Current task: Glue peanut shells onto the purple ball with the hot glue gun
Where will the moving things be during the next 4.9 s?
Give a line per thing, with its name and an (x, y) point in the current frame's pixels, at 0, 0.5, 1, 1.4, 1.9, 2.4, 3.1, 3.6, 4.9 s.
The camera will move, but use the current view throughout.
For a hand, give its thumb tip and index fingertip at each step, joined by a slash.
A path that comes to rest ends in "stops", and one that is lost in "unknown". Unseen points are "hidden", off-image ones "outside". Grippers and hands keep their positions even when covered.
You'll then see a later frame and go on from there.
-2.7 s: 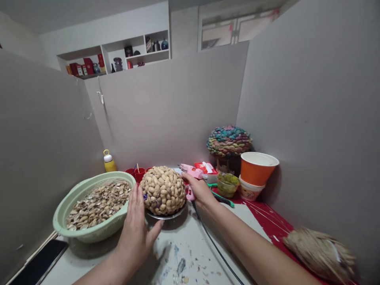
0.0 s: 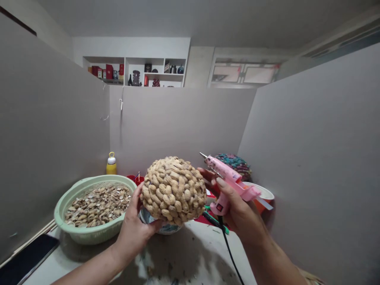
ball covered in peanut shells: (174, 190) (179, 156) (178, 148) (177, 150) (176, 153) (180, 157) (182, 164) (181, 161) (172, 200)
pink hot glue gun: (229, 179) (295, 176) (308, 175) (310, 176) (311, 177) (297, 176) (297, 177) (302, 178) (198, 197)
left hand: (163, 217)/(143, 182) (167, 177)/(162, 163) (158, 166)/(176, 160) (160, 168)/(177, 165) (165, 170)/(176, 168) (172, 175)/(176, 172) (170, 177)/(177, 178) (170, 175)/(176, 176) (167, 212)/(158, 185)
right hand: (217, 179)/(206, 176) (278, 166)/(266, 175) (290, 165)/(276, 172) (291, 166)/(274, 172) (289, 165)/(275, 174) (275, 167)/(267, 178) (278, 169)/(270, 179) (280, 168)/(271, 178) (186, 191)/(183, 190)

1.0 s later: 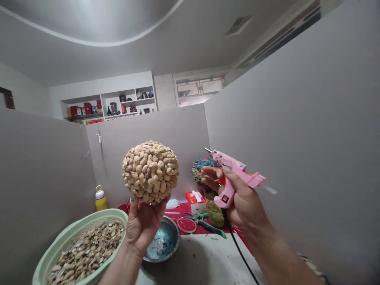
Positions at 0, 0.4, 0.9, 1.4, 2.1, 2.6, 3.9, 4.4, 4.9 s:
ball covered in peanut shells: (150, 172) (151, 173) (151, 175) (155, 178) (160, 183) (158, 182) (161, 222) (160, 228) (155, 232)
pink hot glue gun: (234, 172) (234, 173) (235, 174) (229, 174) (230, 175) (233, 175) (186, 212) (186, 213) (203, 228)
left hand: (135, 193)/(152, 182) (138, 195)/(155, 186) (143, 195)/(155, 189) (151, 198)/(156, 194) (151, 200)/(160, 198) (149, 198)/(158, 197) (156, 238)/(144, 210) (152, 251)/(141, 220) (149, 252)/(139, 220)
right hand: (222, 167)/(218, 175) (221, 168)/(217, 175) (220, 168)/(217, 176) (215, 171)/(216, 181) (218, 172)/(218, 180) (219, 171)/(218, 179) (175, 208)/(173, 208) (176, 211)/(177, 214) (190, 225)/(191, 224)

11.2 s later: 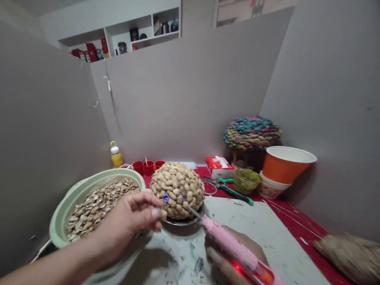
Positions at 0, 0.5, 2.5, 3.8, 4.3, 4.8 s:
pink hot glue gun: (237, 252) (235, 239) hidden (230, 222) (229, 224) (232, 226)
single peanut shell piece: (163, 214) (201, 238) (184, 223) (169, 200) (168, 199) (167, 197)
left hand: (163, 212)/(162, 207) (205, 237)/(192, 229) (180, 225)/(180, 223) (162, 208)/(168, 207) unknown
right hand: (209, 249)/(205, 241) (205, 240)/(204, 242) unknown

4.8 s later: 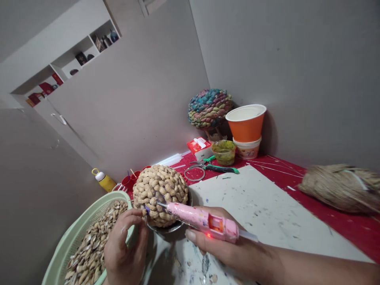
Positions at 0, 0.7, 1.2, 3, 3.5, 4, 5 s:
pink hot glue gun: (203, 221) (203, 222) (204, 224) hidden hidden (210, 240) (203, 243)
single peanut shell piece: (144, 215) (143, 210) (142, 210) hidden (135, 211) (160, 240) (182, 260)
left hand: (141, 225)/(141, 223) (142, 218)/(141, 212) (141, 216)/(142, 212) (140, 218)/(144, 218) (135, 215)/(136, 212) (157, 242)/(159, 235) (181, 257)/(179, 256)
right hand: (187, 233)/(169, 210) (188, 235)/(185, 235) (186, 234)/(172, 219) unknown

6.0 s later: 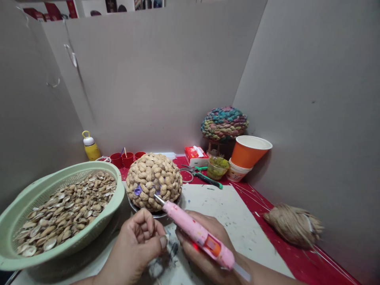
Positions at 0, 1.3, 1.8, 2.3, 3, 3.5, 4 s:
single peanut shell piece: (166, 237) (165, 231) (169, 240) (172, 243) (171, 243) (170, 245) (170, 248)
left hand: (170, 240)/(149, 235) (164, 231)/(157, 226) (166, 232)/(162, 228) (170, 241)/(166, 235) (170, 242)/(164, 240) (168, 244)/(163, 240) (167, 245)/(162, 242)
right hand: (180, 235)/(190, 242) (169, 232)/(172, 227) (173, 237)/(177, 237) (177, 241)/(181, 239) (176, 243)/(173, 226) (176, 248)/(179, 238) (177, 249)/(179, 241)

